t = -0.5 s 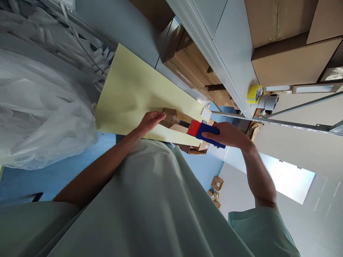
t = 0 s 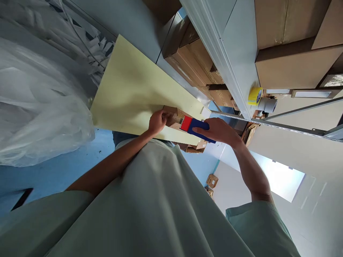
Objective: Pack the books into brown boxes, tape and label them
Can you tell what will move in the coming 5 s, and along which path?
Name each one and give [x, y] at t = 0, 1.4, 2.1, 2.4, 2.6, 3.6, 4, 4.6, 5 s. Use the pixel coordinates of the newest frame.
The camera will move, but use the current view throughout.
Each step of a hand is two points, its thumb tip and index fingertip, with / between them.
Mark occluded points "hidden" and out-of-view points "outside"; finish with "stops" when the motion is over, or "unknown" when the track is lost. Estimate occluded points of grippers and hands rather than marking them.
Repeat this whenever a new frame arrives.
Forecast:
orange and blue tape dispenser: [197, 128] [191, 133] [200, 132] [194, 130] [194, 130] [204, 134] [203, 132] [203, 130] [202, 127]
small brown box with white labels: [175, 118] [179, 120] [185, 125] [185, 124] [185, 124] [186, 125] [186, 125] [184, 124] [187, 119]
left hand: [168, 115]/[167, 115] [173, 124]/[180, 119] [174, 126]/[175, 119] [173, 125]/[174, 118] [180, 121]/[172, 111] [184, 118]/[169, 108] [184, 117]/[169, 108] [179, 120]/[171, 117] [176, 119]/[171, 113]
right hand: [192, 129]/[206, 135] [188, 135]/[200, 138] [196, 133]/[203, 137] [193, 131]/[195, 130] [194, 130]/[192, 126] [203, 134]/[204, 136] unknown

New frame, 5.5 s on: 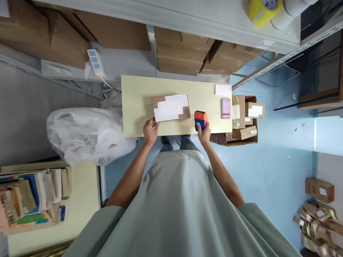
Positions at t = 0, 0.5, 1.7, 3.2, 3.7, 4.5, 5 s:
orange and blue tape dispenser: [206, 117] [202, 130] hidden [204, 111] [202, 109] [182, 123] [202, 93]
left hand: [158, 123]/[157, 117] [175, 106]/[172, 96] [189, 104]/[187, 97] [191, 109]/[192, 107] [191, 112]/[193, 111] [185, 107]/[188, 99] [184, 108]/[187, 101]

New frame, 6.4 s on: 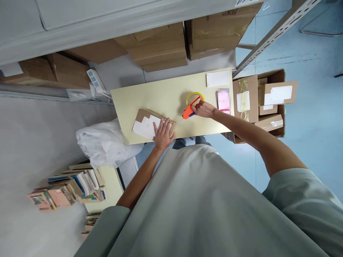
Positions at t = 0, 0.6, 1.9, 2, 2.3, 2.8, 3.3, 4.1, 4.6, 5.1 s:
orange and blue tape dispenser: [193, 106] [178, 106] [133, 35] outside outside outside stops
small brown box with white labels: [153, 126] [153, 125] [147, 130] [147, 130] [147, 130] [147, 130] [148, 130] [159, 123] [157, 124] [164, 121]
left hand: [174, 131]/[172, 121] [172, 131]/[172, 121] [116, 80]/[98, 47] [74, 42]/outside [34, 44]/outside [133, 114]/[135, 109] [133, 110]/[139, 111] [150, 123]/[149, 126] [143, 124]/[150, 128] [154, 128]/[153, 122]
right hand: [196, 108]/[192, 106] [181, 110]/[178, 108] [115, 55]/[141, 37] outside outside [169, 109]/[176, 111] [168, 131]/[168, 130] [167, 120]/[179, 118] [168, 119]/[175, 126] [174, 128]/[181, 126]

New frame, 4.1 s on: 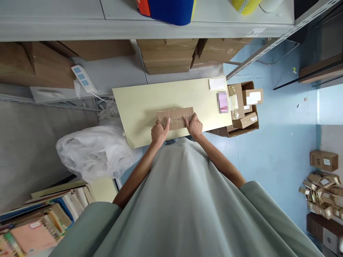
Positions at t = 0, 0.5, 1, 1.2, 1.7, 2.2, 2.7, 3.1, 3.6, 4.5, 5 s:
small brown box with white labels: [175, 119] [176, 120] [184, 116] [184, 110] stops
white shipping label: [217, 84] [217, 84] [217, 84] [217, 84] [217, 84] [217, 84] [213, 83] [215, 81] [218, 80] [203, 82] [203, 82]
left hand: [169, 119]/[163, 124] [163, 119]/[165, 125] [173, 123]/[169, 119] [175, 122]/[170, 118] [167, 115]/[161, 108] [208, 89]/[207, 85] [207, 90]/[205, 86] [209, 84]/[208, 86] [209, 85]/[207, 85] [196, 76]/[194, 80] [195, 77]/[195, 81]
right hand: [184, 115]/[191, 115] [186, 114]/[189, 121] [195, 121]/[195, 121] [197, 121]/[197, 113] [211, 114]/[206, 106] [224, 84]/[221, 84] [220, 84]/[216, 85] [220, 85]/[218, 84] [226, 76]/[222, 82] [207, 78]/[210, 83] [206, 78]/[209, 84]

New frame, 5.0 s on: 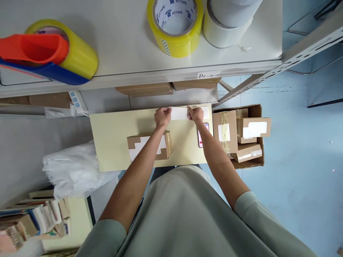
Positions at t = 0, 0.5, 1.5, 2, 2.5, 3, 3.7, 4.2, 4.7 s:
white shipping label: [180, 114] [170, 125] [180, 156] [179, 172] [177, 177] [170, 182] [142, 206] [87, 198] [43, 200]
label backing paper: hidden hidden hidden hidden hidden hidden hidden [96, 191] [68, 184]
left hand: [170, 108]/[170, 112] [161, 122]/[162, 127] [166, 170]/[168, 164] [158, 184]/[161, 185] [160, 190]/[162, 190] [157, 198]/[160, 199] [143, 203]/[146, 203] [94, 199]/[98, 199] [60, 190]/[68, 187]
right hand: [188, 106]/[189, 115] [182, 110]/[185, 120] [179, 168]/[183, 169] [179, 184]/[188, 182] [177, 189]/[182, 185] [172, 187]/[180, 187] [141, 205]/[147, 198] [91, 202]/[104, 200] [48, 205]/[70, 200]

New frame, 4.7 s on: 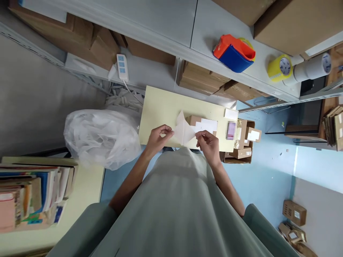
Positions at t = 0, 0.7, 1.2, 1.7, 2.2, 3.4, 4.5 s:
white shipping label: [187, 131] [195, 130] [210, 129] [219, 136] [215, 137] [202, 129] [203, 128]
label backing paper: [178, 130] [92, 93] hidden hidden hidden hidden hidden
left hand: [174, 132]/[171, 134] [120, 100]/[101, 95] [211, 143]/[205, 135] [219, 137]/[210, 137] [213, 134]/[209, 135] [194, 125]/[193, 127] [204, 135]/[201, 123]
right hand: [196, 134]/[196, 137] [204, 135]/[202, 140] [216, 135]/[213, 138] [227, 137]/[222, 139] [223, 137]/[219, 139] [211, 128]/[209, 131] [202, 138]/[206, 126]

